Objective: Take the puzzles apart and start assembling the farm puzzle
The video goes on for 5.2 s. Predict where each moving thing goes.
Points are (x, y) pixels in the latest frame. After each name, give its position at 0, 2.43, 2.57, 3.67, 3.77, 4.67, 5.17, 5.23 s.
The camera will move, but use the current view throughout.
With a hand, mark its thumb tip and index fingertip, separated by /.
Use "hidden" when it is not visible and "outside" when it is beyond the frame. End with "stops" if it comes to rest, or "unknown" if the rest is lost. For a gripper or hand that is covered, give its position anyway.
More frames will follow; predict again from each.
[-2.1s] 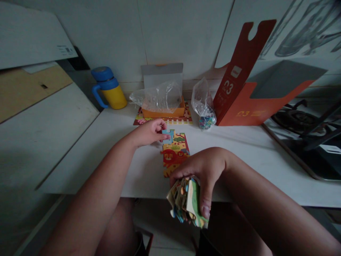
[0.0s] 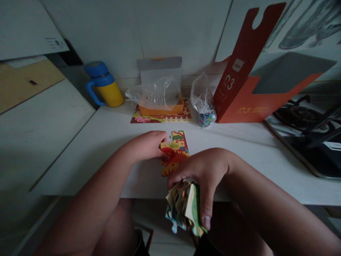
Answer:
stack of jigsaw pieces: (185, 208) hidden hidden (181, 127) (182, 125) (189, 116) (187, 118) (187, 119)
red and yellow lion puzzle section: (174, 153) (179, 160) (179, 161) (179, 162) (179, 162) (172, 141) (166, 137) (166, 137)
left hand: (166, 157)/(165, 145) (178, 141)/(174, 133) (178, 139)/(175, 133) (173, 139)/(171, 130) (175, 141)/(170, 133) (171, 153)/(171, 136) (161, 146)/(155, 134) (162, 147)/(155, 134)

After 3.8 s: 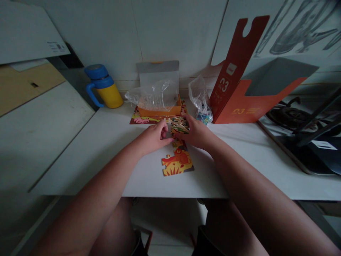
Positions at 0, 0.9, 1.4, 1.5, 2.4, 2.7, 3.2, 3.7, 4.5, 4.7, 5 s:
stack of jigsaw pieces: (180, 125) (186, 117) (185, 119) (184, 120) (186, 117) (185, 118) (186, 118) (185, 117) (185, 118) (185, 117) (188, 114)
red and yellow lion puzzle section: (177, 161) (170, 141) (165, 137) (165, 137) (169, 137) (169, 137) (170, 144) (170, 144) (170, 146) stops
left hand: (173, 142)/(168, 133) (170, 153)/(170, 136) (160, 147)/(154, 135) (160, 147)/(154, 135) (170, 139)/(167, 134) (175, 149)/(173, 127) (172, 158)/(170, 142) (172, 138)/(166, 133) (173, 144)/(165, 133) (173, 143)/(167, 130) (170, 135)/(165, 126)
right hand: (176, 135)/(179, 118) (179, 126)/(187, 111) (177, 128)/(186, 114) (177, 128)/(185, 115) (178, 126)/(187, 112) (177, 126)/(187, 112) (178, 126)/(187, 112) (178, 126)/(188, 112) (176, 126)/(186, 113) (177, 125)/(186, 113) (178, 122)/(188, 112)

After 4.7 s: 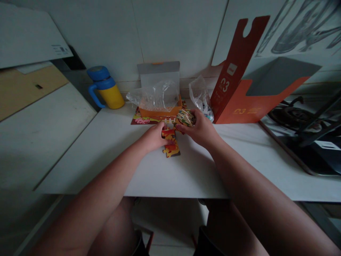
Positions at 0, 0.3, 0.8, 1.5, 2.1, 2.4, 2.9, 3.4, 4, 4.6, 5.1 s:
stack of jigsaw pieces: (185, 117) (189, 114) (175, 128) (184, 119) (183, 119) (174, 130) (173, 132) (172, 131) (174, 131) (185, 118) (184, 121)
red and yellow lion puzzle section: (171, 149) (171, 149) (171, 149) (172, 149) (168, 142) hidden hidden hidden hidden hidden hidden
clear plastic bag: (155, 96) (155, 96) (155, 96) (155, 96) (155, 96) (155, 96) (155, 96) (155, 96) (149, 93) (159, 99) (172, 121)
left hand: (173, 143)/(167, 131) (171, 135)/(166, 127) (168, 124)/(169, 121) (172, 147)/(169, 137) (168, 145)/(166, 136) (163, 130)/(163, 124) (162, 132)/(166, 126) (161, 126)/(167, 120) (158, 120)/(158, 106) (167, 129)/(169, 131) (188, 148)/(196, 147)
right hand: (177, 126)/(186, 113) (178, 122)/(188, 112) (172, 135)/(176, 121) (178, 120)/(182, 116) (178, 120)/(181, 115) (170, 142)/(174, 124) (169, 146)/(175, 125) (168, 147)/(173, 125) (170, 144)/(173, 123) (187, 111)/(179, 116) (183, 116)/(179, 118)

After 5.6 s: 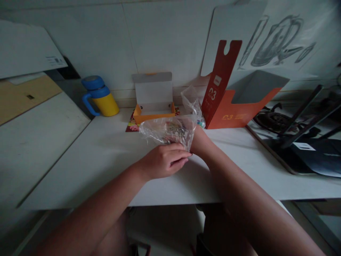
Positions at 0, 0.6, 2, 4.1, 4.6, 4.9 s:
stack of jigsaw pieces: (174, 134) (153, 135) hidden hidden hidden hidden
clear plastic bag: (167, 132) (153, 122) hidden hidden hidden hidden
clear bag of blue puzzle pieces: (194, 105) (194, 105) (194, 105) (301, 65) (269, 82) (253, 91)
left hand: (186, 161)/(195, 158) (145, 117)/(142, 113) (151, 124)/(150, 128) (153, 126)/(152, 130) (154, 127)/(153, 131) (151, 126)/(151, 127)
right hand: (168, 136)/(168, 128) (172, 128)/(181, 115) (247, 76)/(258, 68) (316, 49)/(317, 69) unknown

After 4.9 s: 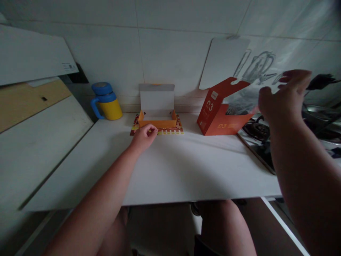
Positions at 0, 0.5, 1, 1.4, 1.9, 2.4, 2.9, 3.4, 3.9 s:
shallow orange box with lid: (157, 114) (156, 119) (147, 110) (106, 109) (93, 141) (87, 143) (82, 145) stops
farm puzzle: (161, 130) (161, 130) (161, 130) (161, 130) (161, 130) (161, 130) (161, 130) (164, 123) (165, 124)
left hand: (157, 130)/(156, 132) (147, 131)/(149, 124) (138, 125)/(138, 122) (114, 142)/(112, 144) (95, 153)/(86, 161) unknown
right hand: (263, 89)/(281, 75) (184, 122)/(181, 120) (173, 139)/(172, 131) (174, 140)/(172, 131) (174, 140)/(172, 131) (174, 141)/(172, 131) (175, 138)/(173, 131) (183, 130)/(182, 131) (188, 128)/(186, 130)

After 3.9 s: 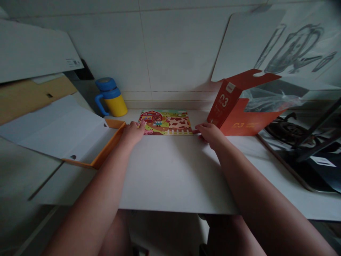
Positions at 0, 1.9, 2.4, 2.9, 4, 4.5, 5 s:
farm puzzle: (166, 123) (169, 133) (170, 135) (177, 141) (174, 150) stops
right hand: (196, 127)/(194, 129) (198, 130)/(198, 135) (200, 130)/(201, 137) (205, 131)/(208, 131) (204, 128)/(210, 129) (201, 129)/(205, 135) (199, 130)/(201, 132)

